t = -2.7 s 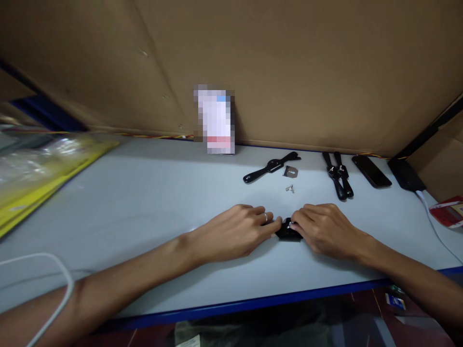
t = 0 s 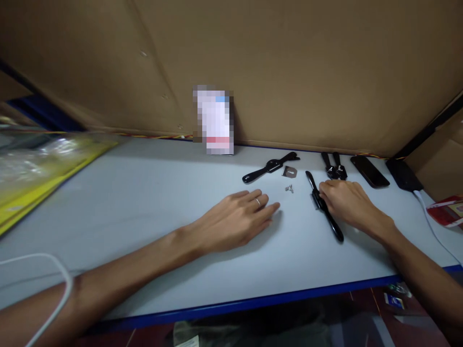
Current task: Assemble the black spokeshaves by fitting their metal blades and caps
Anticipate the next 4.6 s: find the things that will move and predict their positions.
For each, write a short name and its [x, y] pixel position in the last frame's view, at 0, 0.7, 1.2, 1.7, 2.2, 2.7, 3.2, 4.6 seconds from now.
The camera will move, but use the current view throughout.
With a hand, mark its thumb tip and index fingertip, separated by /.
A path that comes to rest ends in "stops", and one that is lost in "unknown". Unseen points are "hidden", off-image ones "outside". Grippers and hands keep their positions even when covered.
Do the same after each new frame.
black spokeshave: [319, 201] [318, 171] stops
black spokeshave: [273, 166] [260, 174] [257, 178] [257, 179] [261, 181] [261, 182] [265, 199] [292, 230]
slotted metal blade: [290, 172] [290, 172] [290, 172] [290, 172] [290, 172] [292, 192] [302, 182] [282, 204]
small black cap: [294, 158] [294, 158] [289, 162] [279, 192] [302, 179] [304, 175] [304, 175] [302, 189]
left hand: [270, 217]/[274, 207] [254, 191]/[255, 189] [251, 190]/[246, 188] [246, 188]/[245, 190] [243, 191]/[245, 191] [241, 191]/[245, 192] [237, 198]/[252, 197] [265, 228]/[280, 225]
right hand: [329, 193]/[326, 199] [301, 187]/[299, 173] [290, 175]/[286, 161] [292, 206]/[276, 197] [307, 190]/[294, 189] [304, 198]/[292, 202] [318, 187]/[297, 184] [299, 193]/[291, 188]

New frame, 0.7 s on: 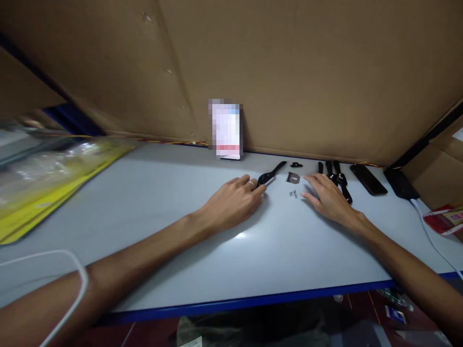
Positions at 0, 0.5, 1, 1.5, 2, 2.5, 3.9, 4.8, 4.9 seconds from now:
black spokeshave: [265, 179] [263, 184] [263, 184] [266, 186] [267, 187] [270, 203] [296, 233] stops
slotted metal blade: [293, 178] [293, 178] [293, 178] [293, 178] [295, 197] [305, 188] [286, 209] [294, 210] [299, 209]
small black cap: [296, 165] [293, 169] [283, 197] [305, 185] [307, 182] [307, 182] [304, 194] stops
left hand: [260, 196]/[260, 193] [257, 194]/[251, 193] [252, 193]/[250, 194] [249, 195]/[250, 195] [247, 195]/[250, 196] [243, 202]/[257, 202] [270, 231]/[283, 229] [273, 231]/[278, 230] [271, 231]/[278, 231]
right hand: [303, 193]/[302, 180] [293, 181]/[289, 168] [294, 210]/[280, 202] [309, 196]/[297, 195] [306, 204]/[294, 207] [319, 194]/[300, 190] [302, 199]/[294, 194] [298, 207]/[290, 203] [303, 205]/[295, 203]

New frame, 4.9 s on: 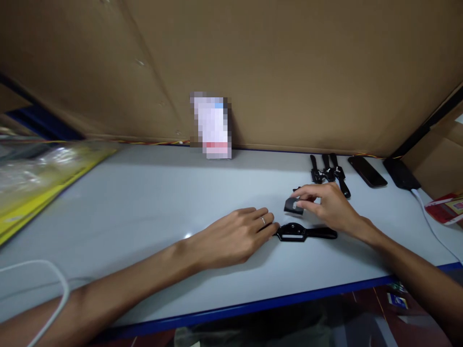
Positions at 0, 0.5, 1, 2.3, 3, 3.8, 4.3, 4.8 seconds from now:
slotted metal blade: [294, 206] [292, 226] [291, 229] [291, 230] [291, 230] hidden hidden hidden
small black cap: [298, 190] [298, 190] [298, 190] [300, 192] [291, 225] [291, 231] stops
silver thumb screw: [292, 201] [292, 201] [292, 201] [292, 201] [292, 201] [292, 201] [293, 200] [302, 202]
right hand: [298, 202]/[290, 200] [294, 220]/[295, 222] [291, 222]/[294, 226] [303, 189]/[304, 186] [295, 220]/[299, 226] [296, 200]/[289, 192] [294, 199]/[294, 202] [297, 204]/[296, 206]

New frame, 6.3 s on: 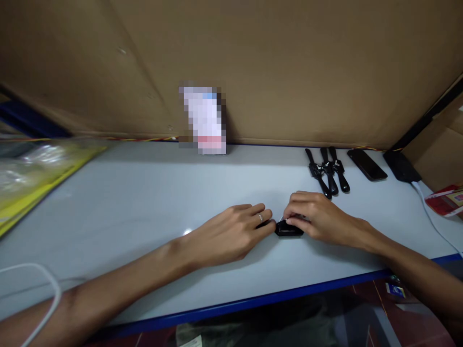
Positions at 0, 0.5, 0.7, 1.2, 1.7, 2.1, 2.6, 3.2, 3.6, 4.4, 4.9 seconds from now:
right hand: [287, 219]/[286, 226] [287, 219]/[284, 224] [289, 220]/[283, 223] [286, 217]/[291, 222] [289, 214]/[293, 219] [293, 214]/[295, 221] [288, 217]/[285, 222] [284, 223]/[288, 233] [283, 223]/[298, 238] [285, 215]/[300, 230] [284, 215]/[301, 231]

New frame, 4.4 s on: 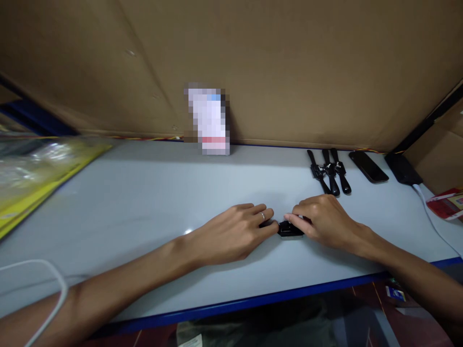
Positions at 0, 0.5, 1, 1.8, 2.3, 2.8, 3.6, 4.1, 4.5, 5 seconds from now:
black spokeshave: [291, 229] [291, 230] [290, 230] [284, 221] stops
small black cap: [289, 227] [289, 227] [287, 224] [284, 220] stops
left hand: [259, 226]/[266, 232] [259, 225]/[266, 232] [258, 226]/[267, 232] [267, 224]/[263, 223] [268, 224]/[269, 217] [268, 224]/[274, 214] [269, 224]/[269, 217] stops
right hand: [287, 216]/[301, 231] [286, 216]/[302, 231] [282, 220]/[295, 235] [302, 221]/[293, 218] [303, 221]/[291, 218] [303, 221]/[294, 220] [303, 218]/[277, 212] [300, 218]/[296, 225] [299, 217]/[291, 224] [298, 210]/[286, 209]

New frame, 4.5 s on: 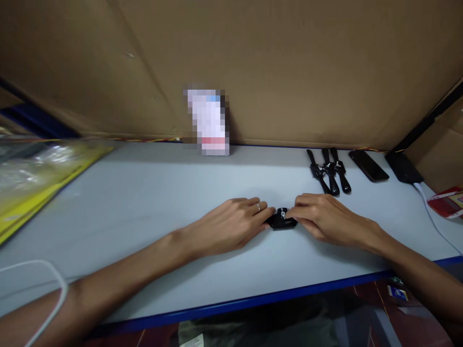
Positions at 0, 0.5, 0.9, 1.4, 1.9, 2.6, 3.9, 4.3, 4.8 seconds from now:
right hand: [299, 217]/[291, 224] [297, 209]/[286, 208] [305, 219]/[300, 219] [306, 218]/[296, 216] [305, 218]/[293, 217] [305, 219]/[294, 217] [305, 218]/[294, 217] [305, 218]/[294, 217] [300, 211]/[284, 205]

